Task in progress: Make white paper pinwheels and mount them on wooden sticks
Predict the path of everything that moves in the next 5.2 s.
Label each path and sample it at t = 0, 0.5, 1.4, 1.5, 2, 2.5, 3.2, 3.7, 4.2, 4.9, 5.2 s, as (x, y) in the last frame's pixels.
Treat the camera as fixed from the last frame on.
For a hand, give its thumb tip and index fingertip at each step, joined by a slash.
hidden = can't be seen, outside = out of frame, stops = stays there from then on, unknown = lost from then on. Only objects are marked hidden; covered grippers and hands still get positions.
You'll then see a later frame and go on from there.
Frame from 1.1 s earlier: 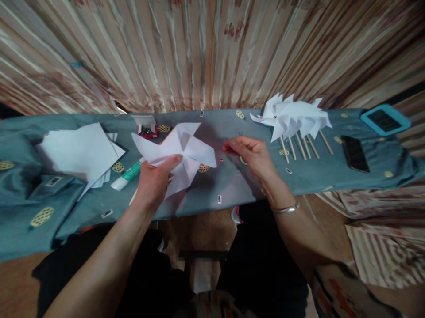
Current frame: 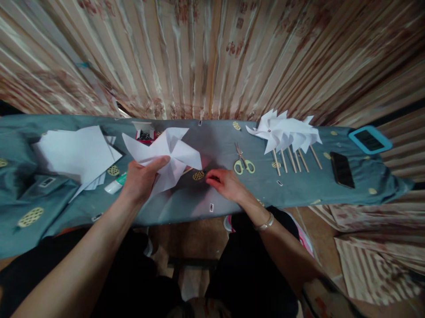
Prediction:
white paper pinwheel: (168, 156) (171, 160) (186, 171) (187, 172) (187, 175) stops
left hand: (172, 156)/(167, 154) (175, 161)/(172, 158) (193, 174)/(190, 170) (196, 176)/(192, 173) (196, 180)/(192, 174) (196, 180)/(193, 172) (196, 183)/(192, 175) (197, 182)/(191, 176) (196, 183)/(192, 177) (197, 185)/(191, 176) (196, 186)/(190, 173)
right hand: (207, 179)/(205, 181) (216, 179)/(211, 179) (201, 186)/(194, 190) (199, 186)/(192, 189) (200, 184)/(197, 184) (197, 185)/(198, 185) (197, 183)/(198, 184) (197, 185)/(197, 184) (197, 185)/(198, 185) (197, 184)/(199, 182) (196, 185)/(203, 164)

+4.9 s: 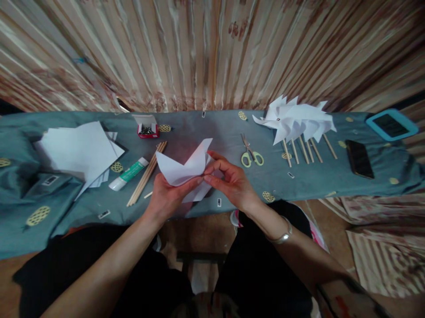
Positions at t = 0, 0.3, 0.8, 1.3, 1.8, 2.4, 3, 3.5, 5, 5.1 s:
white paper pinwheel: (193, 170) (192, 170) (194, 172) (197, 174) (198, 175) (195, 171) (195, 172) (195, 171) (198, 192) (197, 198)
left hand: (203, 178)/(196, 170) (202, 179)/(195, 166) (203, 180)/(197, 168) (204, 183)/(198, 172) (206, 184)/(199, 172) (201, 179)/(198, 169) (200, 179)/(197, 171) (200, 178)/(197, 171) (198, 186)/(196, 185) (197, 191)/(195, 189)
right hand: (203, 178)/(205, 175) (203, 178)/(208, 156) (202, 181)/(215, 144) (206, 185)/(207, 177) (206, 188)/(205, 177) (200, 181)/(201, 178) (199, 180)/(202, 179) (198, 180)/(202, 182) (201, 193)/(200, 184) (202, 198)/(199, 187)

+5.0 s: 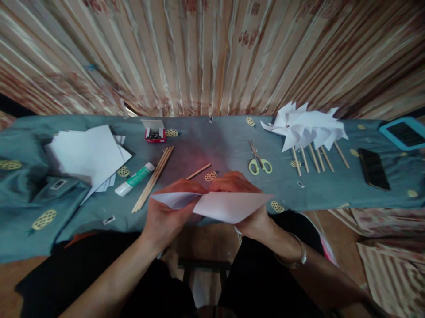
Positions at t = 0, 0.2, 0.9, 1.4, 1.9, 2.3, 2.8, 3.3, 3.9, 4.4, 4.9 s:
white paper pinwheel: (207, 203) (207, 210) (211, 222) (220, 213) (230, 204) (227, 203) stops
thin wooden stick: (188, 178) (188, 178) (188, 178) (187, 180) (204, 181) (208, 191) stops
left hand: (209, 197)/(205, 195) (207, 202)/(205, 200) (210, 210)/(210, 212) (193, 179)/(198, 173) (204, 183)/(204, 184) (211, 195)/(208, 195) (208, 197)/(208, 196) stops
right hand: (210, 204)/(209, 194) (212, 210)/(209, 198) (213, 224)/(210, 212) (227, 209)/(223, 199) (234, 206)/(233, 194) (239, 201)/(233, 187) (236, 201)/(232, 189) stops

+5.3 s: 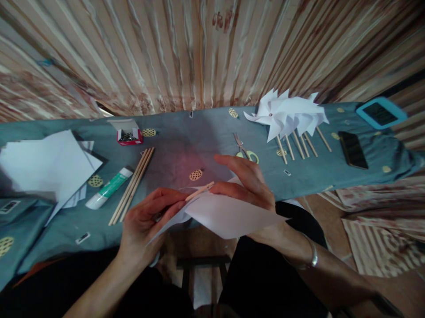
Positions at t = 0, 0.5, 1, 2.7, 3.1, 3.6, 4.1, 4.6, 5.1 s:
white paper pinwheel: (207, 209) (208, 209) (208, 210) (207, 213) (186, 192) (168, 150) (149, 138) (158, 130) (178, 140)
small metal thumbtack: hidden hidden hidden hidden hidden (169, 149) (150, 138) (158, 130) (178, 140)
thin wooden stick: (186, 200) (186, 201) (186, 201) (172, 213) (167, 206) (161, 198) (156, 191) (166, 182) (177, 186)
left hand: (184, 204)/(190, 201) (183, 205)/(188, 203) (179, 216)/(185, 203) (168, 230)/(182, 213) (167, 206)/(173, 203) (165, 181)/(161, 179) (158, 171)/(154, 166) (167, 179)/(166, 174) (181, 188)/(178, 183)
right hand: (217, 206)/(211, 192) (217, 204)/(211, 192) (220, 209)/(215, 193) (211, 205)/(203, 205) (202, 192)/(197, 174) (217, 156)/(218, 135) (154, 219)/(161, 216) (163, 214)/(170, 214) (208, 149)/(206, 143)

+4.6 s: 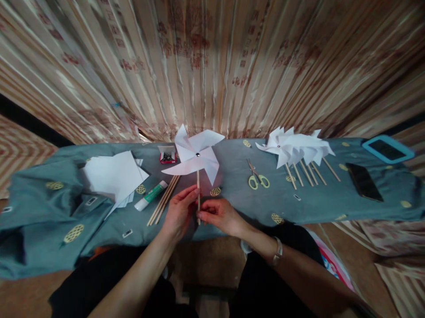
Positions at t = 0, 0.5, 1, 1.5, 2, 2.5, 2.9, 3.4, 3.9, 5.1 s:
white paper pinwheel: (198, 155) (211, 162) (212, 163) (214, 164) (216, 165) (210, 162) (211, 163) (214, 165) (212, 163) (211, 163)
small metal thumbtack: (198, 155) (211, 162) (213, 163) (214, 164) (216, 165) (210, 161) stops
thin wooden stick: (199, 193) (207, 197) (208, 197) (208, 207) (209, 204) (207, 195) (208, 205) (209, 206) (208, 198) (207, 205)
left hand: (202, 189)/(198, 187) (211, 197)/(206, 194) (213, 199)/(208, 195) (215, 200)/(211, 196) (215, 201)/(210, 197) (212, 197)/(207, 193) (213, 199)/(209, 194) (214, 203)/(210, 199) (214, 199)/(208, 196) (212, 202)/(209, 196)
right hand: (194, 218)/(198, 220) (233, 170)/(230, 166) (230, 176)/(227, 173) (223, 183)/(221, 186) (242, 168)/(242, 160) (230, 179)/(230, 175) (220, 189)/(219, 187) (239, 170)/(239, 163) (231, 179)/(231, 175) (229, 190)/(228, 196)

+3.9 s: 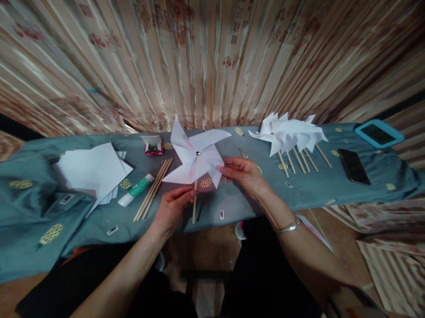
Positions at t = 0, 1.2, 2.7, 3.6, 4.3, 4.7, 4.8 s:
thin wooden stick: (195, 191) (195, 198) (196, 200) (197, 199) (197, 192) stops
right hand: (219, 170)/(219, 166) (215, 182)/(215, 188) (207, 183)/(209, 186) (203, 194)/(204, 197) (224, 165)/(227, 159) (213, 177)/(212, 172) (211, 179)/(210, 174)

